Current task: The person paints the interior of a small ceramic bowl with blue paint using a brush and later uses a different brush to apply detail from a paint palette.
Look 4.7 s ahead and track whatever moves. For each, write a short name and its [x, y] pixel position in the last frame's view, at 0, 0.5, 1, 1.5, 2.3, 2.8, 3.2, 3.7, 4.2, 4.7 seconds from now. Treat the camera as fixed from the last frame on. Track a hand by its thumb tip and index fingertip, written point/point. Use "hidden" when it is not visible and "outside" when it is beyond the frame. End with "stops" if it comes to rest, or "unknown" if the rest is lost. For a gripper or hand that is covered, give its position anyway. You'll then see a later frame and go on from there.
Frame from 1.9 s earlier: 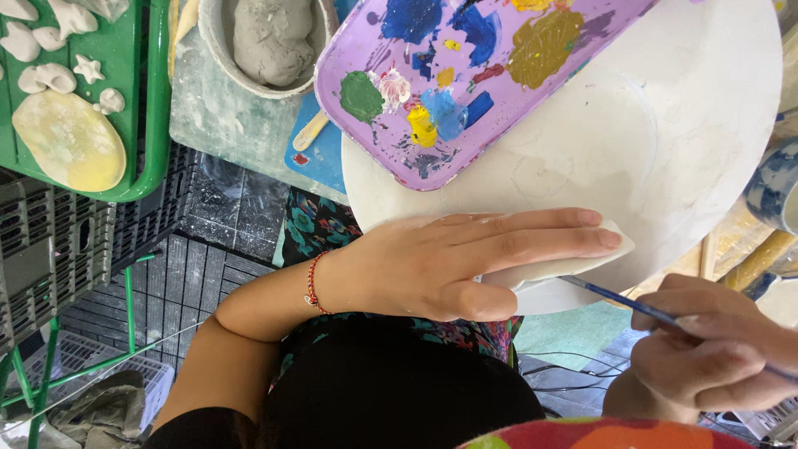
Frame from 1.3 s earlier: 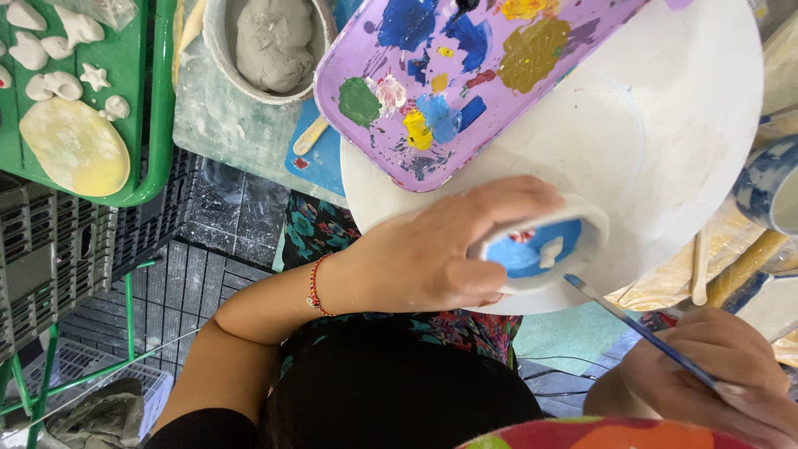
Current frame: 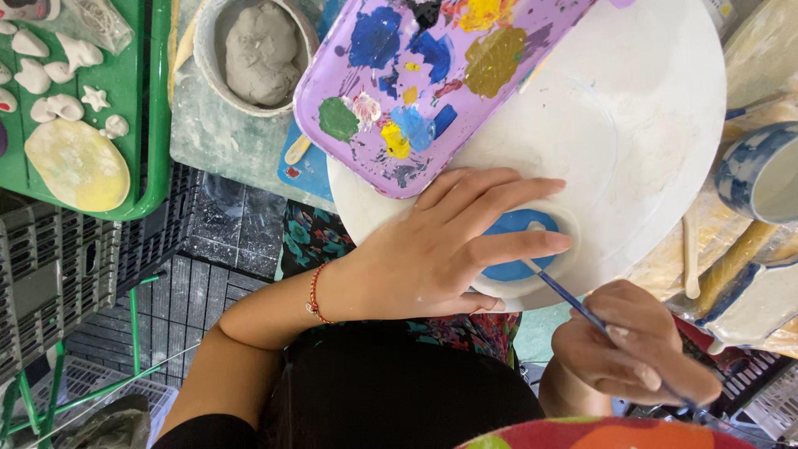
long blue paintbrush: [601, 327] [657, 331] [641, 320] [646, 315] [644, 320] [641, 338] [632, 343] [640, 336] [606, 316] [623, 340]
left hand: [508, 317]/[569, 242] [506, 310]/[556, 241] [509, 313]/[569, 238] [511, 313]/[569, 240] [509, 312]/[569, 240] [516, 308]/[565, 237] [499, 312]/[554, 239] [507, 318]/[553, 244] [503, 315]/[564, 238] [503, 315]/[558, 236]
right hand: [662, 366]/[646, 330] [661, 328]/[651, 303] [669, 330]/[671, 297] [678, 323]/[674, 293] [675, 331]/[675, 304] [671, 344]/[707, 364] [670, 380]/[722, 416] [663, 349]/[659, 321] [638, 355]/[645, 328] [675, 410]/[664, 359]

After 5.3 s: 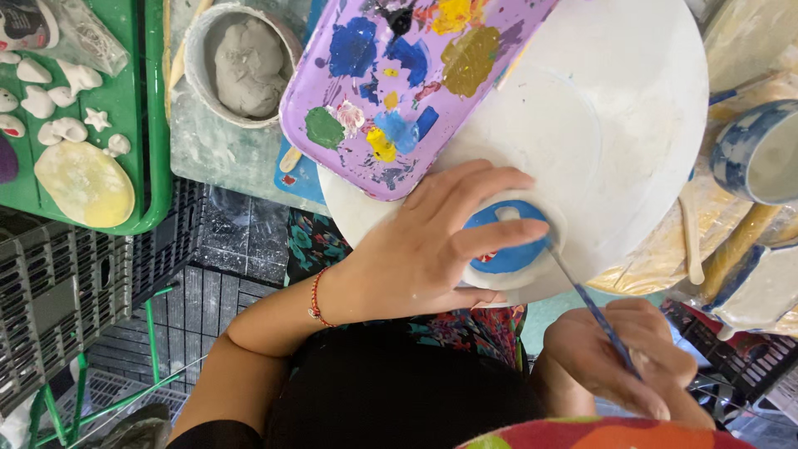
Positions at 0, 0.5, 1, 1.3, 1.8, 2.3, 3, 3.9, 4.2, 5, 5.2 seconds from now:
long blue paintbrush: [607, 331] [596, 312] [600, 325] [576, 341] [525, 310] [515, 308] [537, 314] [601, 321] [623, 312] [583, 328] [522, 315]
left hand: [494, 308]/[539, 228] [492, 305]/[544, 239] [490, 305]/[542, 234] [497, 306]/[540, 235] [491, 307]/[552, 238] [489, 311]/[552, 237] [512, 302]/[489, 248] [509, 306]/[484, 249] [500, 304]/[480, 262] [511, 303]/[485, 251] [498, 288]/[482, 254]
right hand: [653, 412]/[641, 348] [633, 369]/[642, 340] [647, 381]/[648, 356] [594, 336]/[613, 352] [531, 349]/[553, 333] [515, 332]/[531, 323] [537, 324]/[555, 336] [636, 324]/[640, 313] [656, 324]/[643, 298] [636, 384]/[624, 336] [516, 328]/[536, 337]

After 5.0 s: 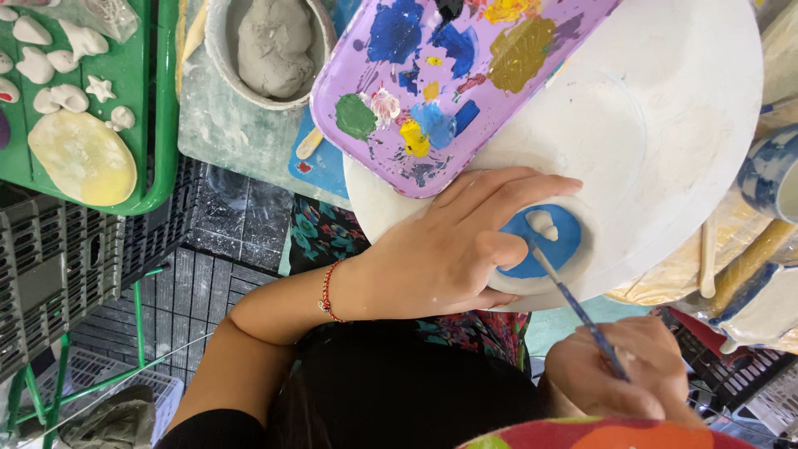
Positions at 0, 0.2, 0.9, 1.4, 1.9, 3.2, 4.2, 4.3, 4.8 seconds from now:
long blue paintbrush: [596, 334] [534, 318] [545, 319] [622, 330] [622, 330] [644, 347] [550, 323] [540, 322] [623, 341]
left hand: [529, 308]/[510, 255] [514, 291]/[505, 258] [527, 312]/[519, 252] [528, 313]/[513, 256] [515, 312]/[499, 264] [520, 311]/[498, 262] [532, 312]/[517, 253] [522, 313]/[516, 255] [524, 310]/[512, 261]
right hand: [652, 396]/[638, 344] [528, 332]/[549, 342] [548, 330]/[561, 337] [624, 331]/[644, 321] [670, 362]/[667, 328] [689, 369]/[756, 419] [552, 329]/[566, 345] [540, 327]/[560, 344] [680, 401]/[663, 337]

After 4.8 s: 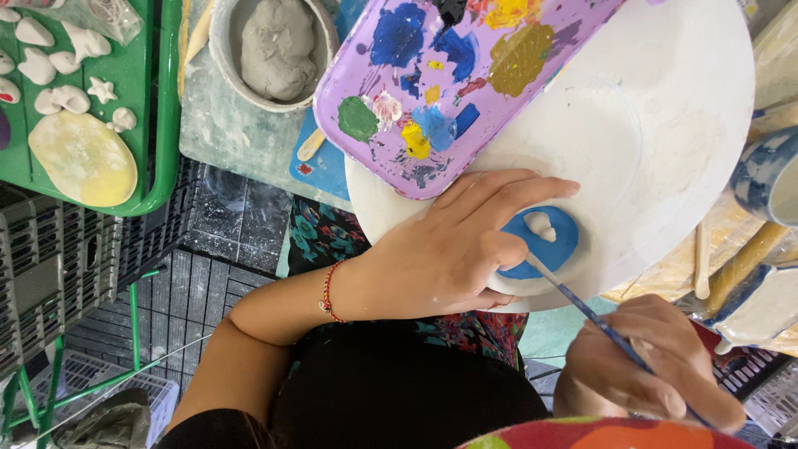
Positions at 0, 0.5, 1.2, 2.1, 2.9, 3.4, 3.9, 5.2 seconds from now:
small white ceramic bowl with blue interior: [539, 244] [541, 240] [549, 259] stops
long blue paintbrush: [617, 339] [625, 329] [672, 269] [599, 272] [599, 275] [591, 292] [584, 292] [593, 275]
left hand: [521, 309]/[509, 260] [524, 313]/[505, 257] [463, 228]/[409, 180] [476, 204]/[396, 162] [475, 204]/[396, 162] [478, 205]/[394, 168] [480, 209]/[399, 162] [477, 207]/[383, 179]
right hand: [673, 397]/[656, 335] [655, 344]/[682, 318] [703, 282]/[704, 242] [582, 260]/[600, 228] [589, 255]/[601, 223] [573, 275]/[591, 245] [561, 277]/[580, 245] [569, 237]/[574, 219]

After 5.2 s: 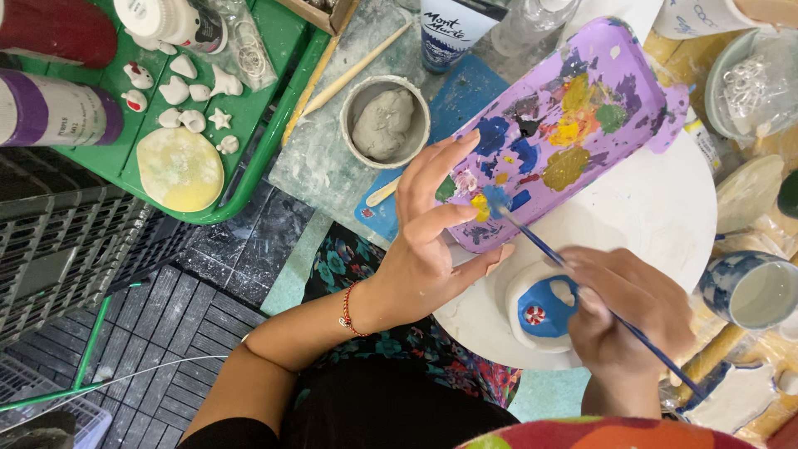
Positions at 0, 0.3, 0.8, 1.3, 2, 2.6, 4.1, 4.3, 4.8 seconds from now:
small white ceramic bowl with blue interior: [550, 306] [550, 306] [550, 306] [550, 306] [548, 297] [551, 295] [593, 344] stops
long blue paintbrush: [601, 303] [615, 294] [642, 297] [684, 338] [631, 367] [627, 367] [568, 307] [580, 308] [490, 223]
wooden sculpting tool: [671, 340] [671, 340] [671, 340] [671, 340] [671, 340] [671, 340] [705, 355] [702, 347] [751, 425]
left hand: [510, 247]/[464, 207] [512, 247]/[468, 208] [512, 248]/[472, 208] [514, 326]/[524, 303] [521, 345]/[548, 302] [518, 346]/[544, 303] [577, 332]/[551, 326] [592, 330]/[575, 308] [517, 233]/[497, 216]
right hand: [586, 272]/[588, 262] [608, 287]/[609, 265] [705, 312]/[690, 284] [682, 326]/[766, 349] [668, 376]/[649, 358] [673, 382]/[653, 365] [686, 354]/[700, 353] [682, 337]/[698, 340] [677, 267]/[715, 266]

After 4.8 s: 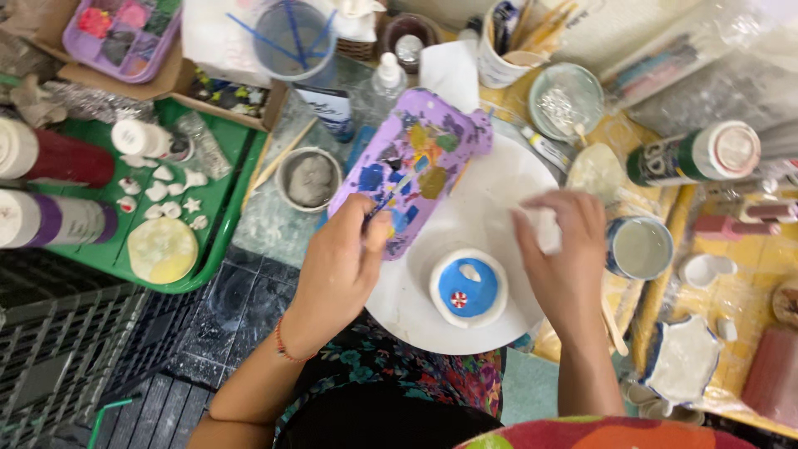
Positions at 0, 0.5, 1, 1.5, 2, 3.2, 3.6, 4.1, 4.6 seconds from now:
long blue paintbrush: [372, 218] [357, 222] [362, 231] [373, 237] [421, 231] [426, 231] [429, 233] [424, 229] [449, 241]
purple paint palette tray: [411, 172] [406, 170] [390, 176] [391, 183] [387, 177] stops
short yellow brush with blue end: [453, 173] [453, 173] [445, 165] [489, 125] [497, 241] [489, 255] [491, 259] [484, 250] [480, 263]
left hand: [389, 218]/[378, 214] [427, 245]/[374, 196] [410, 244]/[362, 224] [415, 249]/[367, 229] [484, 261]/[423, 254] [490, 273]/[431, 254] [494, 274]/[431, 253] [489, 264]/[425, 250] [481, 272]/[478, 244]
right hand: [518, 219]/[534, 208] [490, 164]/[488, 141] [441, 181]/[481, 147] [491, 169]/[508, 163] [485, 275]/[505, 262] [533, 281]/[523, 243] [540, 285]/[519, 238] [555, 270]/[530, 234] [459, 248]/[473, 225]

